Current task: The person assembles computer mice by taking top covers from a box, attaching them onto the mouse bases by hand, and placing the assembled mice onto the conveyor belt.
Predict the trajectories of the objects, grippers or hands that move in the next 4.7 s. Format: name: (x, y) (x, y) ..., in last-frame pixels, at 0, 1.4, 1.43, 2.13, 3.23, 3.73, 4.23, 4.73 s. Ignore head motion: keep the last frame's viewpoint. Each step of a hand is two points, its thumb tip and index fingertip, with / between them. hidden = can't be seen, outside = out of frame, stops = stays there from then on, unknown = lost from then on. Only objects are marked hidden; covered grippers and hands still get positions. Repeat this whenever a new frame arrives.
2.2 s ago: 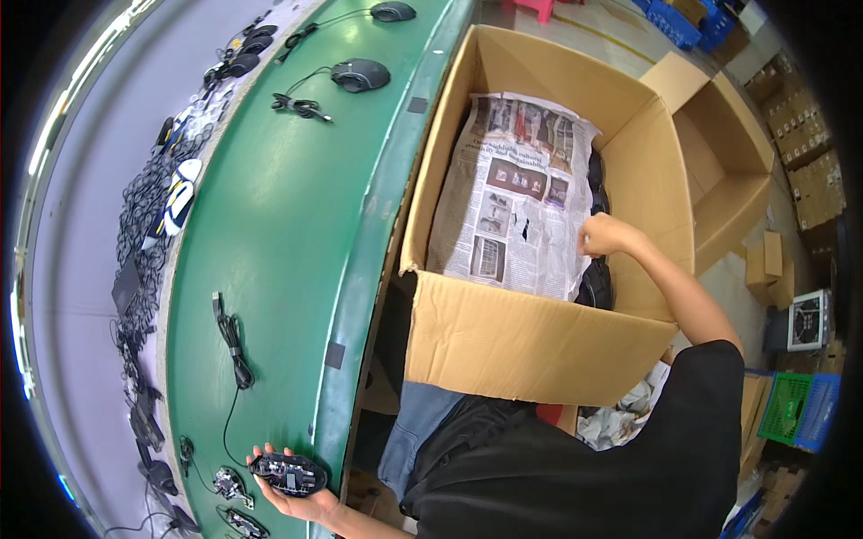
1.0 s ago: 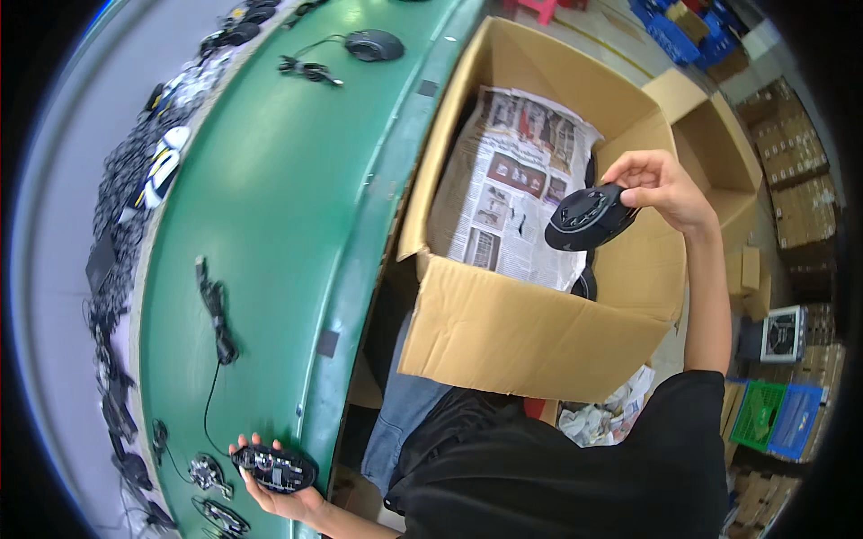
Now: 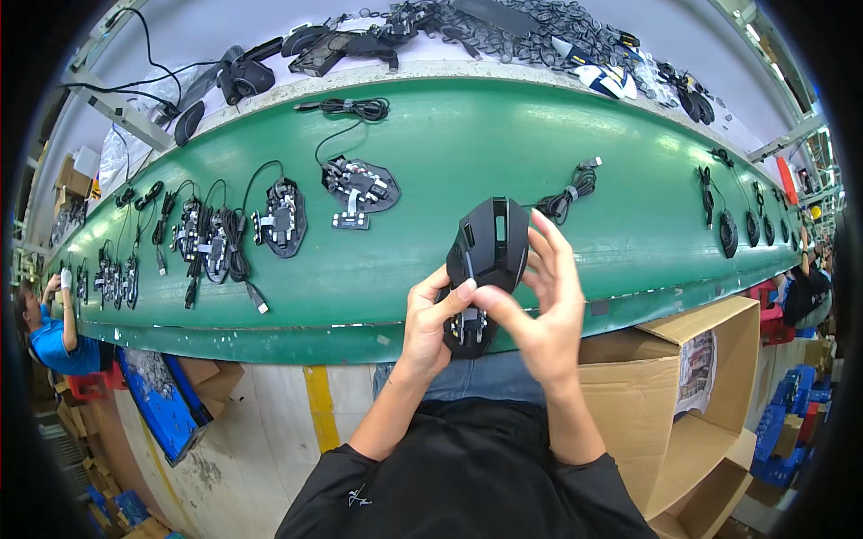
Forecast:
black wired mouse base: (467, 321) (448, 297) (448, 296) (425, 305) (425, 306) (426, 308) (419, 311) (395, 318)
black mouse top cover: (491, 248) (493, 311) (493, 310) (469, 300) (429, 302) (429, 305) (421, 311) (398, 315)
left hand: (475, 282)/(485, 261) (489, 316)/(481, 289) (490, 315)/(482, 289) (435, 284)/(448, 278) (383, 277)/(412, 229) (388, 272)/(423, 235) (419, 306)/(407, 238) (354, 282)/(387, 271)
right hand: (491, 276)/(540, 214) (498, 304)/(502, 279) (497, 304)/(501, 280) (464, 326)/(479, 269) (432, 336)/(445, 268) (427, 333)/(439, 269) (423, 347)/(428, 274) (414, 358)/(464, 271)

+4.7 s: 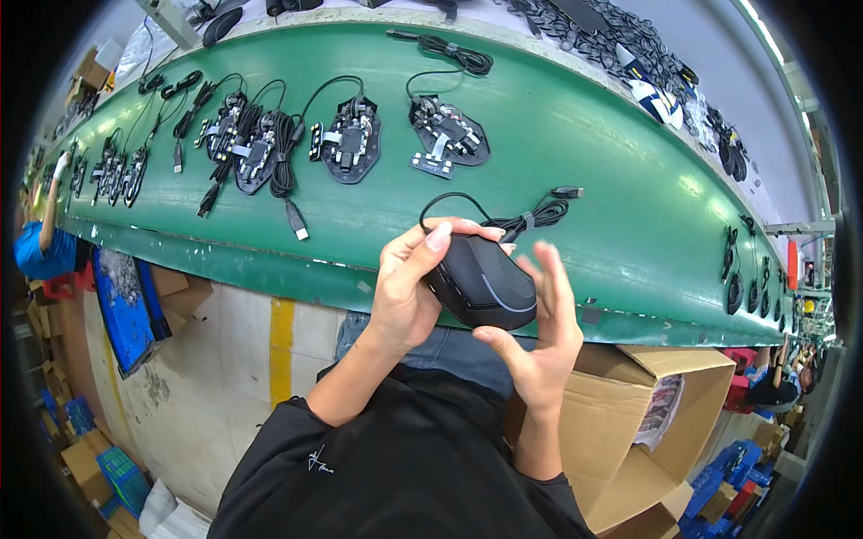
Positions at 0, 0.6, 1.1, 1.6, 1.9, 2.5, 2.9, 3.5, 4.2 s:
black wired mouse base: (479, 283) (493, 297) (495, 296) (488, 281) (505, 278) (517, 273) (508, 293) (507, 320) (715, 252)
black mouse top cover: (483, 280) (497, 296) (496, 292) (491, 277) (511, 275) (521, 271) (508, 293) (506, 322) (715, 252)
left hand: (445, 232)/(480, 231) (472, 321)/(477, 266) (479, 295)/(473, 246) (464, 264)/(458, 227) (464, 243)/(462, 211) (472, 253)/(468, 213) (475, 236)/(492, 214) (484, 332)/(494, 291) (477, 269)/(506, 278)
right hand: (475, 327)/(550, 253) (538, 285)/(492, 293) (495, 309)/(518, 279) (491, 300)/(523, 260) (512, 292)/(533, 250) (512, 291)/(548, 248) (523, 321)/(536, 281) (495, 344)/(533, 309) (719, 255)/(711, 256)

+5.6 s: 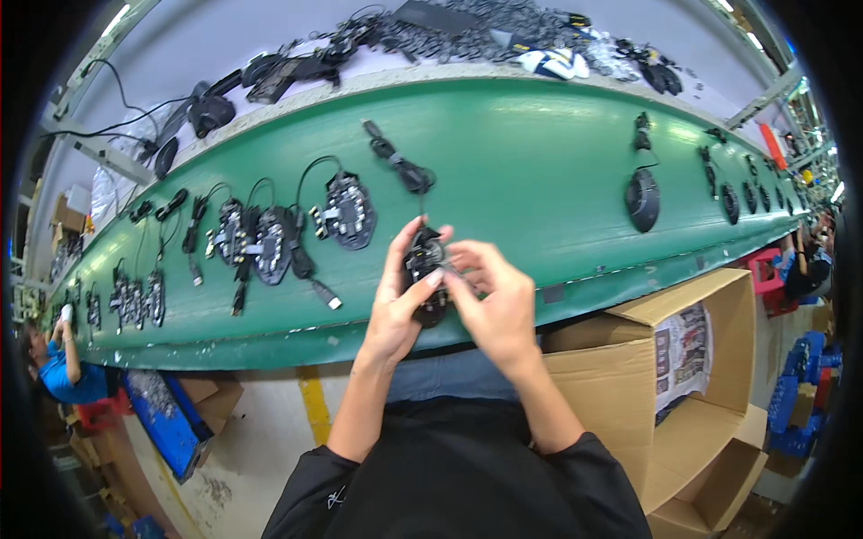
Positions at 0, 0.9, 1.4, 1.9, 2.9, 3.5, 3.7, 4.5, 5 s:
black wired mouse base: (427, 274) (410, 280) (410, 278) (399, 280) (410, 269) (551, 333) stops
newspaper sheet: (681, 354) (681, 354) (681, 354) (681, 354) (681, 354) (633, 439) (620, 441) (493, 506) (535, 511)
left hand: (442, 277)/(420, 218) (421, 282)/(394, 225) (406, 303)/(399, 227) (407, 289)/(396, 237) (436, 278)/(430, 223) (576, 450)/(601, 406) (569, 416)/(593, 394) (464, 196)/(468, 170) (488, 253)/(468, 234)
right hand: (451, 277)/(455, 247) (432, 301)/(436, 282) (427, 306)/(429, 285) (405, 319)/(415, 288) (623, 406)/(657, 383) (620, 459)/(632, 432) (579, 479)/(631, 464) (514, 523)/(513, 533) (564, 499)/(561, 494)

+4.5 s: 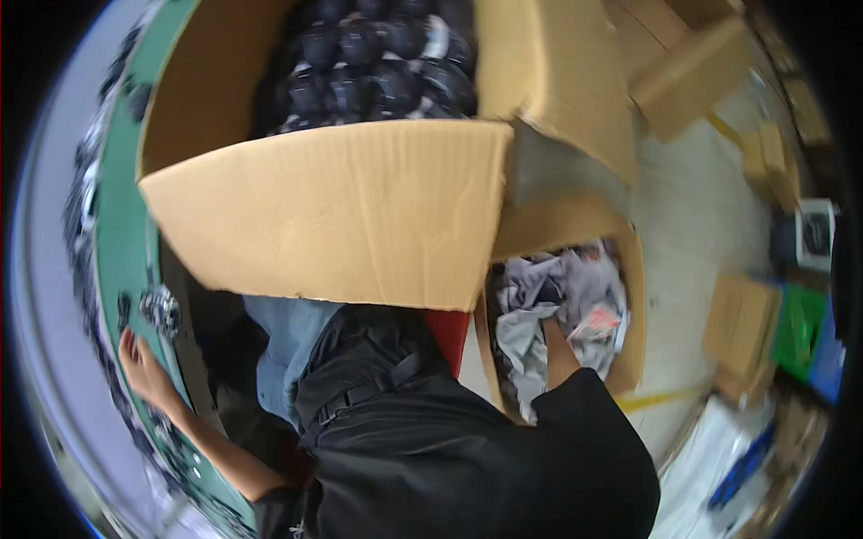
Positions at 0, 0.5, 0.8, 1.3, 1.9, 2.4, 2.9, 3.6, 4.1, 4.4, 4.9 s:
black wired mouse base: (160, 310) (160, 310) (167, 277) (134, 310) (136, 320) (146, 338) (145, 357) (147, 356) (152, 348) (155, 344) (161, 364)
newspaper sheet: (556, 307) (562, 277) (562, 277) (562, 277) hidden hidden hidden hidden hidden hidden hidden
black mouse top cover: hidden hidden hidden hidden outside (171, 307) (165, 330) (167, 341) (170, 333) (172, 332) (174, 358)
left hand: (136, 338)/(126, 329) (162, 327)/(160, 332) (182, 251)/(170, 284) (150, 299)/(144, 299) (147, 309)/(149, 275) (159, 338)/(155, 298) (144, 344)/(148, 317) (167, 351)/(155, 349) (155, 357)/(151, 347) (147, 354)/(160, 325) (176, 381)/(160, 360)
right hand: (603, 283)/(621, 288) (583, 215)/(580, 213) (618, 211)/(606, 212) (365, 44)/(378, 38) outside (177, 329)/(149, 308) (194, 337)/(122, 311) (169, 343)/(148, 326) (174, 340)/(151, 310) (169, 314)/(138, 324) (178, 364)/(155, 337)

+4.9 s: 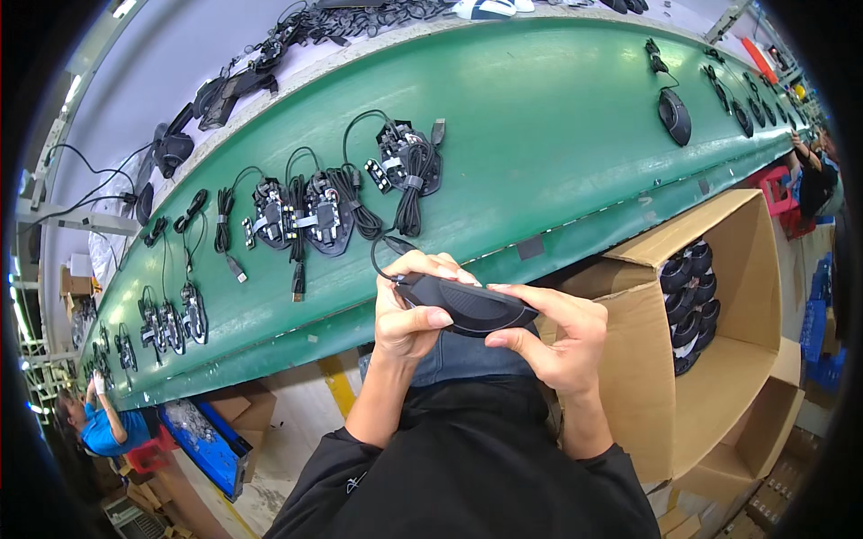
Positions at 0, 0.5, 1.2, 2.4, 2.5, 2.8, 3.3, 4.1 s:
black wired mouse base: (465, 303) (587, 195) (625, 96) stops
black mouse top cover: (467, 305) (587, 195) (625, 96) stops
bunch of wired mouse bases: (333, 202) (333, 202) (333, 202) (398, 214) (397, 216) (338, 125) (261, 61) (285, 44)
black wired mouse base: (193, 313) (193, 313) (193, 313) (193, 313) (193, 313) (193, 313) (193, 313) (238, 282)
left hand: (445, 325)/(445, 275) (451, 248)/(489, 243) (343, 278)/(354, 271) (309, 190)/(287, 181) (307, 193)/(284, 179) (239, 85)/(219, 73) (219, 114)/(213, 116) (239, 329)/(228, 326)
right hand: (487, 336)/(504, 289) (607, 226)/(614, 196) (538, 114)/(557, 105) (284, 158)/(316, 163) (284, 160)/(315, 167) (218, 59)/(252, 65) (247, 69)/(247, 60) (240, 234)/(250, 216)

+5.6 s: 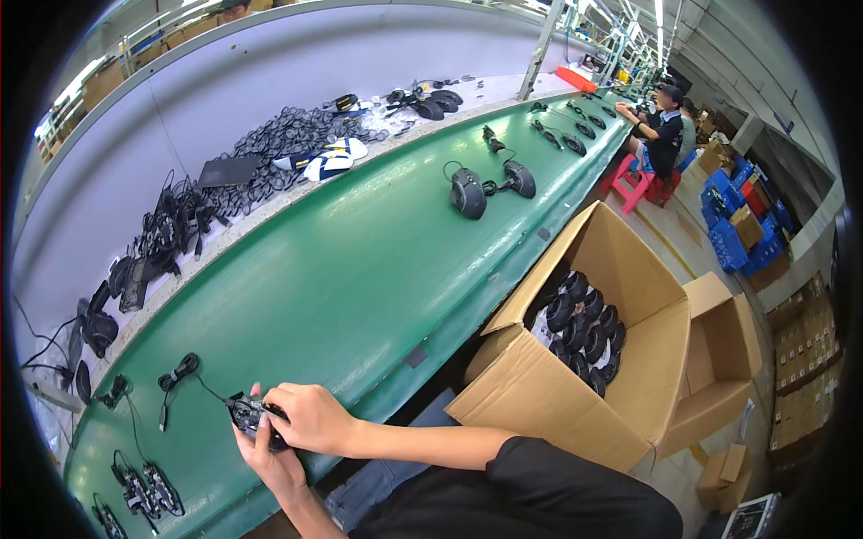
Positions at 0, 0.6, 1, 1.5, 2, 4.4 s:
black wired mouse base: (258, 422) (277, 420) (277, 426) (273, 429) (265, 429) (321, 376)
left hand: (260, 418)/(247, 393) (286, 408)/(251, 385) (296, 413)/(254, 380) (294, 413)/(252, 379) (291, 432)/(251, 380) unknown
right hand: (273, 414)/(273, 403) (305, 410)/(295, 392) (311, 419)/(300, 402) (311, 421)/(299, 406) (305, 424)/(293, 410) (325, 371)/(324, 344)

